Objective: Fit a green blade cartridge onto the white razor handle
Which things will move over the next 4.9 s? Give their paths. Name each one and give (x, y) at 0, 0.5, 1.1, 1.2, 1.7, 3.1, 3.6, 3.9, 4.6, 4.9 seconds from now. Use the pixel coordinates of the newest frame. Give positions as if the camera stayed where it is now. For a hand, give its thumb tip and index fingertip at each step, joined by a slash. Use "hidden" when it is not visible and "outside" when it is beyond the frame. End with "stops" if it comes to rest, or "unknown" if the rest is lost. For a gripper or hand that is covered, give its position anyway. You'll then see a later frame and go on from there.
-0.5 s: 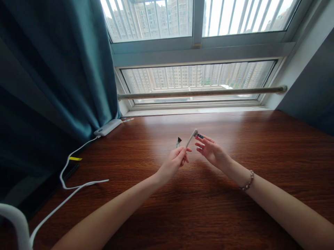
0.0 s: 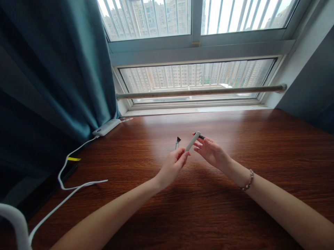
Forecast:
white toothbrush-like handle: (188, 147) (187, 146) (187, 147) (185, 145) (182, 149) (183, 141) (183, 141) (184, 141) (184, 143) (185, 144)
green blade cartridge: (201, 137) (200, 137) (199, 137) (198, 137) (188, 151) (200, 136) (199, 138) (199, 138) (199, 139) (201, 135)
left hand: (188, 152)/(190, 157) (188, 152)/(190, 156) (188, 152)/(190, 157) (186, 150)/(188, 155) (188, 149)/(186, 157) (183, 146)/(184, 151) (182, 146)/(183, 148) (183, 146)/(185, 148) (184, 147)/(185, 150) (184, 147)/(185, 151)
right hand: (203, 140)/(197, 137) (202, 141)/(196, 137) (202, 140)/(196, 136) (202, 141)/(196, 137) (189, 159)/(185, 146) (200, 144)/(199, 132) (200, 145)/(198, 133) (199, 145)/(198, 134) (199, 145)/(197, 136) (201, 142)/(199, 133)

